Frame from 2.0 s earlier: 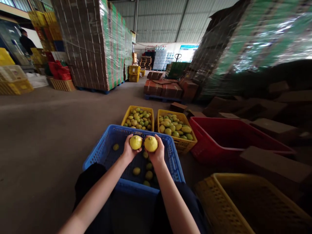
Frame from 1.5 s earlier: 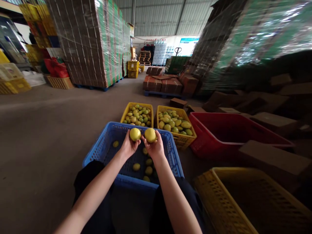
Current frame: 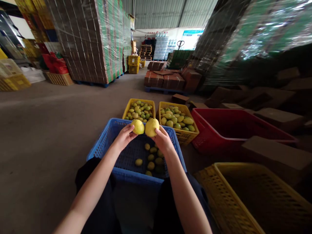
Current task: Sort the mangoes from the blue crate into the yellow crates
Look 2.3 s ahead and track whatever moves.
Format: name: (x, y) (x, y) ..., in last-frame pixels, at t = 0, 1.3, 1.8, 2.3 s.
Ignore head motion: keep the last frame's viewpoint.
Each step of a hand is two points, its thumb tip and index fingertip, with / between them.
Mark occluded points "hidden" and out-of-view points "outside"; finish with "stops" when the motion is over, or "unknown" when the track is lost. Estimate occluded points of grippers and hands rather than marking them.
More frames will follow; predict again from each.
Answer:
small round yellow mango: (138, 127) (136, 129) (132, 132) (131, 135)
plump yellow mango: (152, 127) (149, 129) (144, 130) (142, 134)
left hand: (134, 125)/(135, 124) (131, 127)/(133, 125) (127, 127)/(131, 127) (125, 129)/(131, 128)
right hand: (156, 129)/(153, 126) (151, 130)/(151, 128) (149, 131)/(149, 130) (141, 135)/(142, 133)

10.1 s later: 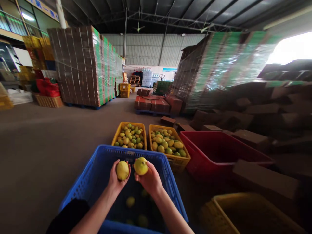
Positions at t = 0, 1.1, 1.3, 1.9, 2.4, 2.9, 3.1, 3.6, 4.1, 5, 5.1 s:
large oval yellow mango: (122, 170) (121, 170) (121, 167) (124, 167) (120, 170) (122, 173) (123, 172) (124, 171) (128, 166) (121, 169) (122, 170)
round yellow-green mango: (141, 166) (138, 176) (139, 175) (141, 169) (135, 170) (135, 173) (136, 173) (138, 173) (137, 172) stops
left hand: (121, 162)/(123, 163) (119, 158)/(122, 158) (117, 158)/(122, 155) (121, 158)/(127, 158) (118, 159)/(124, 159) (120, 161)/(126, 163) (123, 162)/(128, 163) (124, 159)/(127, 160) (124, 160)/(127, 159) (117, 160)/(121, 160) (118, 159)/(122, 160)
right hand: (146, 163)/(137, 163) (140, 164)/(133, 170) (140, 163)/(134, 167) (142, 162)/(137, 164) (127, 177)/(131, 164) (125, 181)/(131, 168) (126, 179)/(132, 168) (129, 173)/(134, 167) unknown

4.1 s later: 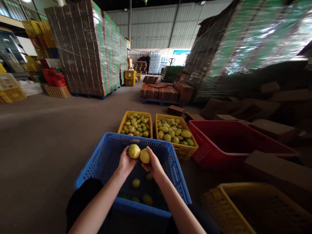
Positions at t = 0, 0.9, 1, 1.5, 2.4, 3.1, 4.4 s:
large oval yellow mango: (134, 151) (129, 154) (129, 155) (129, 152) (127, 149) (127, 151) (129, 160)
round yellow-green mango: (144, 156) (143, 154) (144, 155) (143, 154) (145, 154) (148, 151) (151, 162)
left hand: (130, 146)/(133, 145) (124, 146)/(128, 146) (124, 145)/(128, 145) (125, 144)/(129, 143) (122, 144)/(129, 144) (124, 144)/(128, 142) (127, 147)/(130, 150)

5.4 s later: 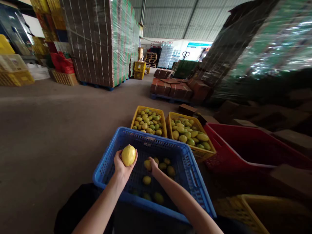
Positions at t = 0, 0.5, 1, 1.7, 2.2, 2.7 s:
large oval yellow mango: (129, 155) (126, 153) (136, 173) (180, 138) (182, 140) (182, 140)
left hand: (124, 150)/(127, 145) (120, 148)/(123, 143) (141, 170)/(145, 172) (190, 139)/(191, 142) (188, 144)/(187, 146) unknown

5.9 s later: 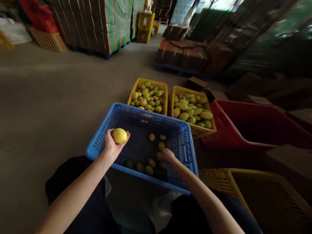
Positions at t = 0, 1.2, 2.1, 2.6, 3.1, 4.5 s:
smooth yellow mango: (120, 136) (168, 148) (159, 137) (160, 139) (158, 137) (159, 156)
bumpy green-yellow mango: (160, 156) (175, 139) (174, 139) (172, 140) (171, 136) (177, 150)
left hand: (115, 129)/(118, 128) (168, 153)/(160, 131) (148, 132)/(154, 127) (150, 135)/(152, 133) (149, 135)/(152, 130) (155, 138)/(168, 147)
right hand: (157, 151)/(159, 151) (168, 152)/(180, 136) (191, 160)/(184, 140) (192, 159)/(185, 146) (188, 153)/(182, 139) (193, 148)/(175, 144)

